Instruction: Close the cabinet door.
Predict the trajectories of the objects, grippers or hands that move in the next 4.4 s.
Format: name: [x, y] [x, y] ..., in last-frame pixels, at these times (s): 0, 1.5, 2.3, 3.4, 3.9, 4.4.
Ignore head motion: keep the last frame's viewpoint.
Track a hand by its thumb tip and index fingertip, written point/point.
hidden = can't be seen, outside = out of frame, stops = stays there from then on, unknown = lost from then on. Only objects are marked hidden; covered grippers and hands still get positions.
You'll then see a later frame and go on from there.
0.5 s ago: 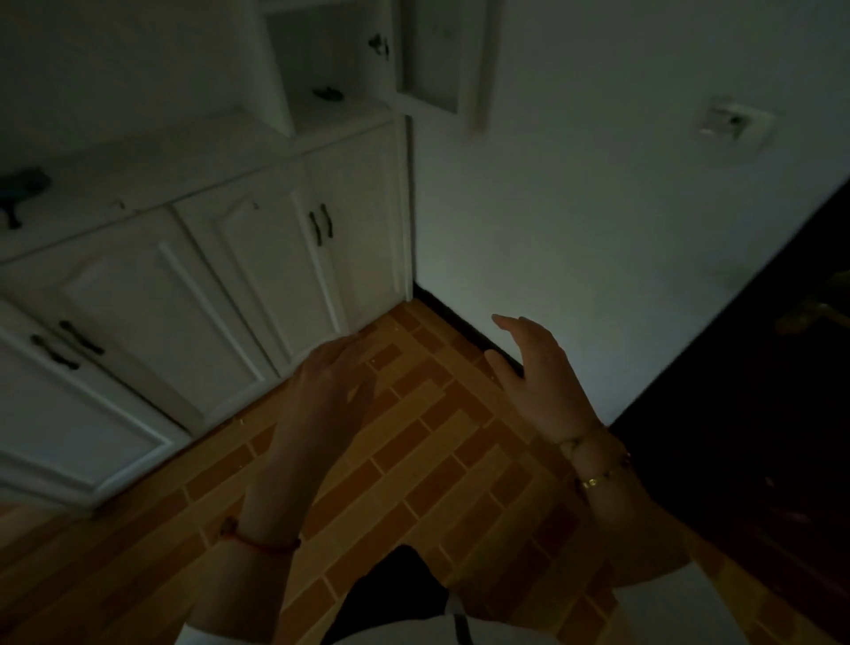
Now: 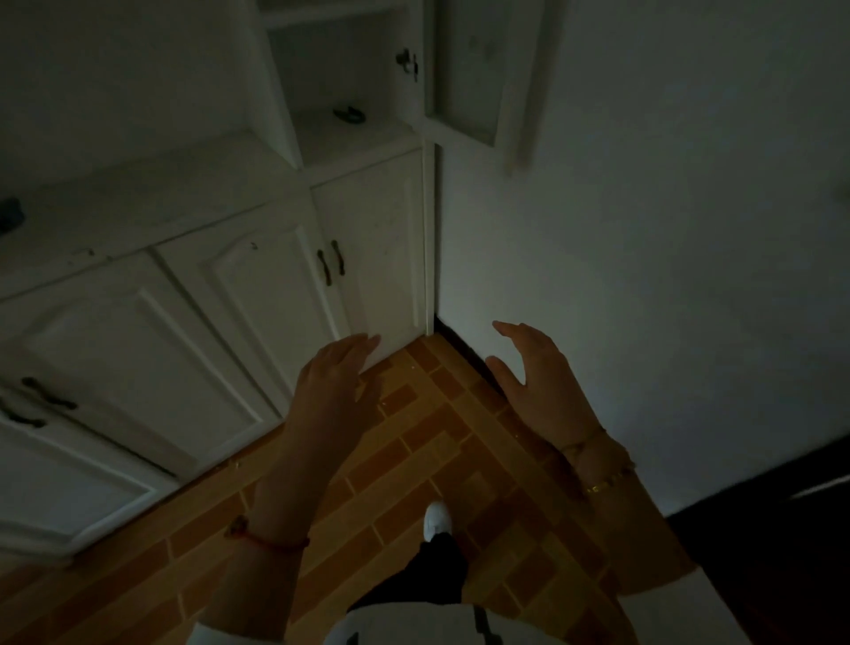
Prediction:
white cabinet door with glass panel: [471, 69] [471, 69] outside outside outside outside
left hand: [379, 376]/[373, 336] outside outside outside outside outside
right hand: [489, 356]/[494, 320] outside outside outside outside outside

